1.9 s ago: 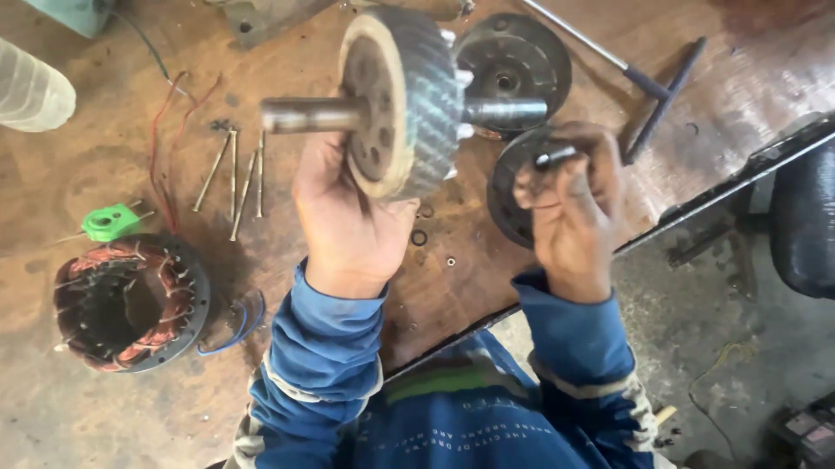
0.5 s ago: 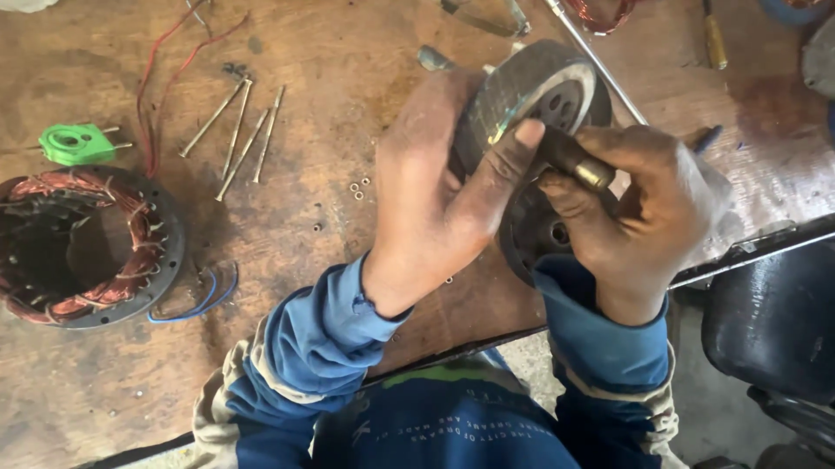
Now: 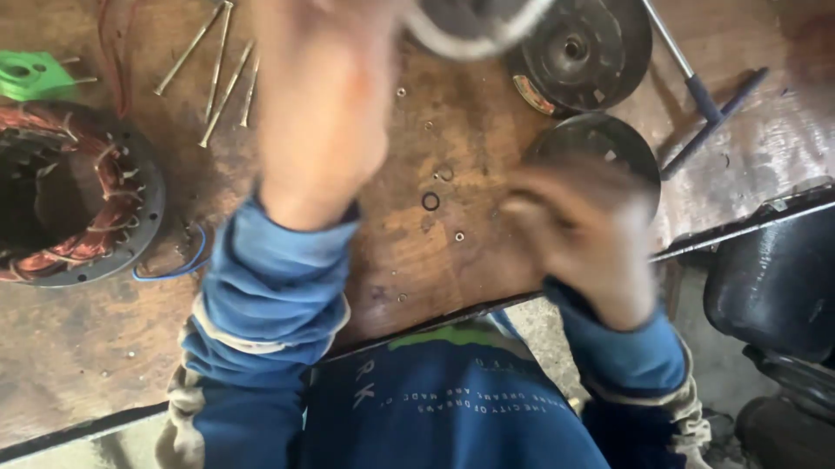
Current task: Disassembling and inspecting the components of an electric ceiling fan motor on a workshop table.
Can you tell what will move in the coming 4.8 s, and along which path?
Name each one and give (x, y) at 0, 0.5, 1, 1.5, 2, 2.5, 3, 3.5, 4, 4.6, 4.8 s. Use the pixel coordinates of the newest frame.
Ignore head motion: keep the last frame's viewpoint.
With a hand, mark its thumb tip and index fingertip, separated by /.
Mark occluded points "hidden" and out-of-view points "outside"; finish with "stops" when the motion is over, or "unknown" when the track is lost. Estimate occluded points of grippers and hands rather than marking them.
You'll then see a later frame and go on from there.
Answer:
metal rotor with shaft: (472, 18) (466, 12) (468, 5) outside outside (495, 1) (503, 6) (522, 22) (548, 39) (507, 52) (520, 63)
dark metal shaft sleeve: (579, 72) (554, 34) outside (533, 33) (535, 16) (541, 30) (551, 33) (568, 54) (586, 76) hidden hidden
black ring washer: (431, 201) (438, 206) (480, 176) (542, 130) (650, 50) (627, 61) (624, 66) (630, 92) hidden hidden hidden
left hand: (399, 1)/outside (365, 27)/outside outside (482, 6)/outside (470, 1)/outside (479, 6)/outside (490, 8)/outside (529, 9)/outside (528, 39)/(525, 6) (471, 1)/(481, 9) (491, 5)/(495, 37)
right hand: (511, 200)/(515, 174) (440, 222)/(441, 204) (576, 157)/(598, 148) (661, 59)/(652, 68) (650, 40)/(653, 27) (663, 55)/(659, 38) (582, 116)/(660, 48) (592, 121)/(649, 56) (561, 141)/(630, 64) (500, 192)/(474, 168) (478, 194)/(449, 163)

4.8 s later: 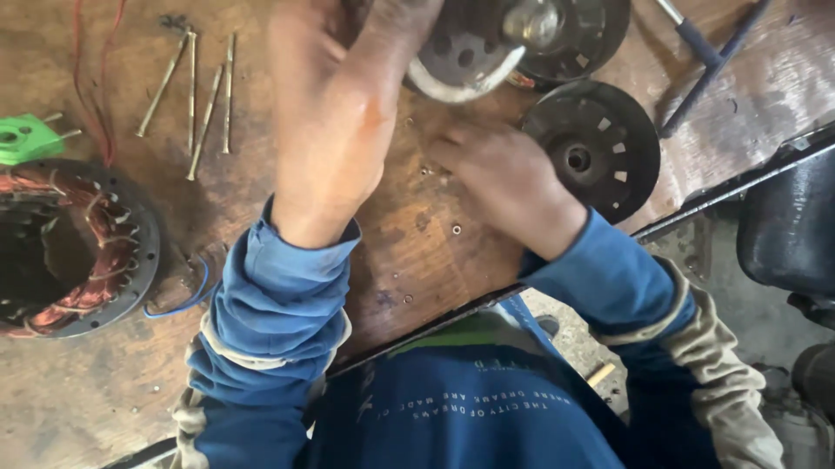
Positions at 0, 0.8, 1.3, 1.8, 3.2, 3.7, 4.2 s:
metal rotor with shaft: (467, 42) (460, 20) (477, 33) (490, 34) (497, 40) (510, 51) (513, 55)
dark metal shaft sleeve: hidden (501, 27) (514, 46) (527, 51) (534, 64) hidden hidden
left hand: outside/(437, 17) outside (467, 11)/outside (485, 5)/outside (493, 25)/outside (496, 34)/(501, 13) (496, 33)/(500, 31)
right hand: (463, 180)/(428, 153) (586, 122)/(586, 115) (642, 97)/(644, 39) (602, 63)/(654, 7) (536, 124)/(581, 60) (606, 92)/(619, 69) (614, 110)/(625, 84)

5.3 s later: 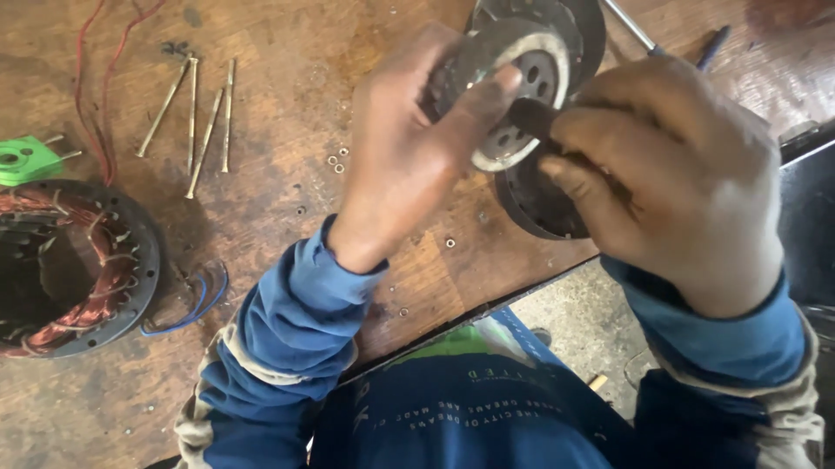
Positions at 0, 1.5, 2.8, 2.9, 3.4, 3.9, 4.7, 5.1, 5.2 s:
metal rotor with shaft: (502, 94) (430, 164) (416, 174) (417, 175) (412, 166) (404, 165) (409, 172) stops
thin metal washer: hidden (455, 195) (441, 209) (442, 211) (429, 184) (419, 176) (436, 207) stops
left hand: (502, 84)/(493, 74) (437, 195)/(413, 141) (432, 207)/(405, 154) (433, 206)/(403, 151) (422, 200)/(376, 125) (423, 198)/(385, 135) (423, 203)/(377, 130) (436, 207)/(381, 131) (432, 201)/(383, 130)
right hand: (546, 159)/(573, 119) (480, 180)/(446, 100) (455, 201)/(428, 126) (454, 202)/(428, 127) (471, 173)/(434, 107) (434, 185)/(421, 112) (451, 193)/(429, 120) (455, 191)/(440, 124) (460, 181)/(434, 119)

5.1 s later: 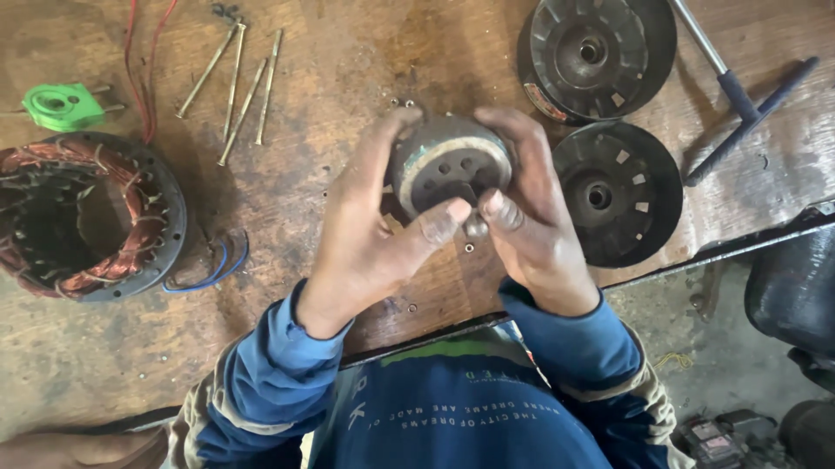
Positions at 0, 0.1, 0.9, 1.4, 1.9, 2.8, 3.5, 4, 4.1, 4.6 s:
metal rotor with shaft: (451, 169) (447, 165) (437, 163) (448, 158) (455, 166) (749, 238) (653, 184) (650, 206) (663, 205) hidden
black vented motor end cover: (611, 193) (611, 193) (611, 193) (611, 193) (611, 193) (611, 193) (611, 193) (604, 197) (618, 192) (739, 204)
left hand: (465, 209)/(420, 115) (462, 201)/(423, 114) (452, 186)/(425, 118) (461, 203)/(421, 106) (455, 200)/(429, 112) (698, 222)/(805, 183) (554, 131)/(562, 69) (570, 184)/(550, 158) (579, 169)/(571, 151) (760, 252)/(810, 201)
right hand: (489, 196)/(486, 117) (497, 186)/(481, 110) (481, 182)/(468, 107) (503, 181)/(478, 94) (495, 206)/(484, 108) (824, 286)/(726, 197) (648, 228)/(693, 157) (626, 259)/(674, 195) (632, 259)/(684, 199) (735, 258)/(711, 203)

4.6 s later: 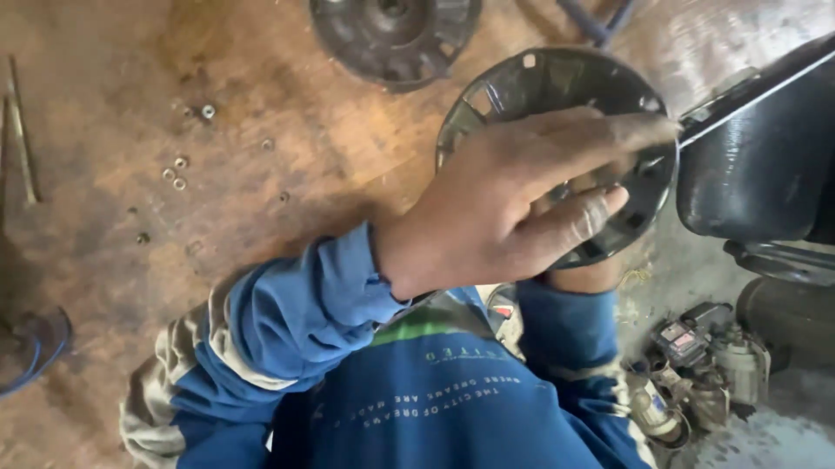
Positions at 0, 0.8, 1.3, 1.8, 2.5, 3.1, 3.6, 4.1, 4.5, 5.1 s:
metal rotor with shaft: hidden hidden (600, 212) (688, 185) hidden hidden (379, 167) (366, 217) (352, 272) (308, 235)
black vented motor end cover: (558, 154) (583, 137) (547, 163) (696, 197) (495, 214) (461, 179) (313, 209) (284, 260) (242, 318) (206, 295)
left hand: (605, 194)/(642, 121) (590, 289)/(630, 84) (361, 129)/(520, 12) (499, 235)/(561, 76) (465, 271)/(438, 150) (408, 246)/(422, 190) (300, 222)/(335, 189) (255, 276)/(313, 198) (264, 314)/(289, 241) (155, 337)/(181, 253)
right hand: (614, 186)/(584, 127) (528, 194)/(506, 143) (550, 285)/(532, 231) (553, 297)/(535, 243) (537, 222)/(504, 163) (519, 174)/(471, 101) (394, 261)/(412, 85) (443, 259)/(487, 132) (632, 54)/(525, 80) (377, 203)/(331, 163)

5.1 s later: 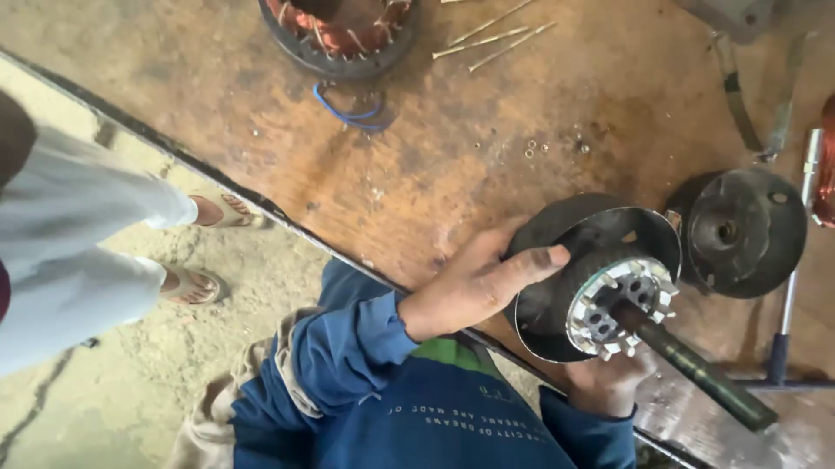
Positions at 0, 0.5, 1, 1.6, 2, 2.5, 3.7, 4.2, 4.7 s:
metal rotor with shaft: (616, 300) (602, 277) (673, 272) (745, 338) (766, 377) (691, 321) hidden hidden hidden
black vented motor end cover: (587, 267) (582, 248) (634, 240) (715, 301) (740, 337) (688, 308) (834, 463) outside (740, 233)
stator with copper windings: (339, 26) (339, 26) (339, 26) (387, 26) (451, 39) outside outside (790, 269) (596, 243)
left hand: (559, 252)/(577, 224) (551, 218)/(544, 193) (281, 57)/(243, 11) outside/(320, 3) (385, 38)/outside (659, 181)/(773, 92) outside (726, 260)/(744, 201) (614, 172)/(620, 153)
right hand: (645, 331)/(625, 272) (637, 323)/(624, 259) (710, 301)/(688, 247) (770, 385)/(756, 319) (773, 428)/(781, 358) (696, 385)/(717, 347) outside (827, 435)/outside outside

